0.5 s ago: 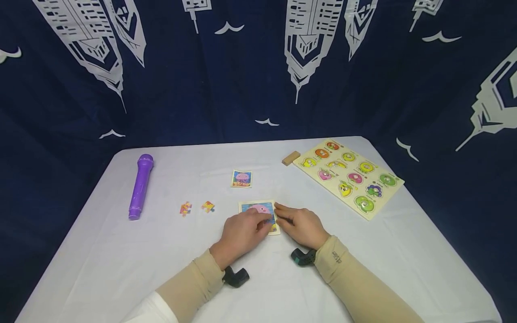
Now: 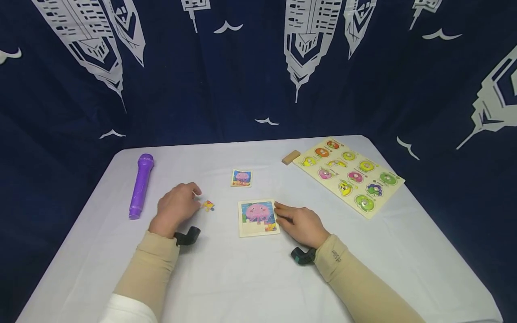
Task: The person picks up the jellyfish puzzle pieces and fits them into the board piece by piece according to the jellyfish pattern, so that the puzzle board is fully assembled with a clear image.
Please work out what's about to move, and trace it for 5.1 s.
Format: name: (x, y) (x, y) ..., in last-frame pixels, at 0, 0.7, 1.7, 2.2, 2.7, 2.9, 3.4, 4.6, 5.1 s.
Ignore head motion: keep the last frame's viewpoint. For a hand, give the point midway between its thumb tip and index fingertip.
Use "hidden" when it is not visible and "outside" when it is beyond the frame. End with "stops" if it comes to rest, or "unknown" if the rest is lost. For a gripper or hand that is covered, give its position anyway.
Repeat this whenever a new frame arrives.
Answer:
pink and orange jigsaw piece: (186, 205) (186, 201) (188, 197) (206, 195) (245, 218) (253, 223) (257, 225) (260, 227) (261, 227)
left hand: (205, 200) (192, 201) (195, 194) (206, 194) (246, 214) (255, 219) (260, 221) (264, 226) (265, 229)

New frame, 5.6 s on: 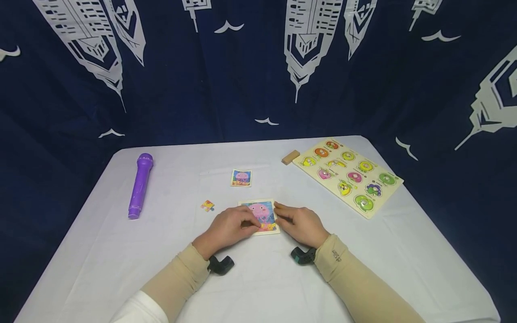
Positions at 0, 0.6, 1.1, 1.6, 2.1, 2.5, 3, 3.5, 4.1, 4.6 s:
yellow, orange and blue jigsaw piece: (208, 205) (209, 207) (209, 209) (209, 209) (213, 215) (219, 216) (221, 214) (244, 226) stops
left hand: (265, 229) (221, 199) (211, 204) (218, 210) (219, 208) (225, 210) (230, 216) (251, 220) (255, 221) (255, 222)

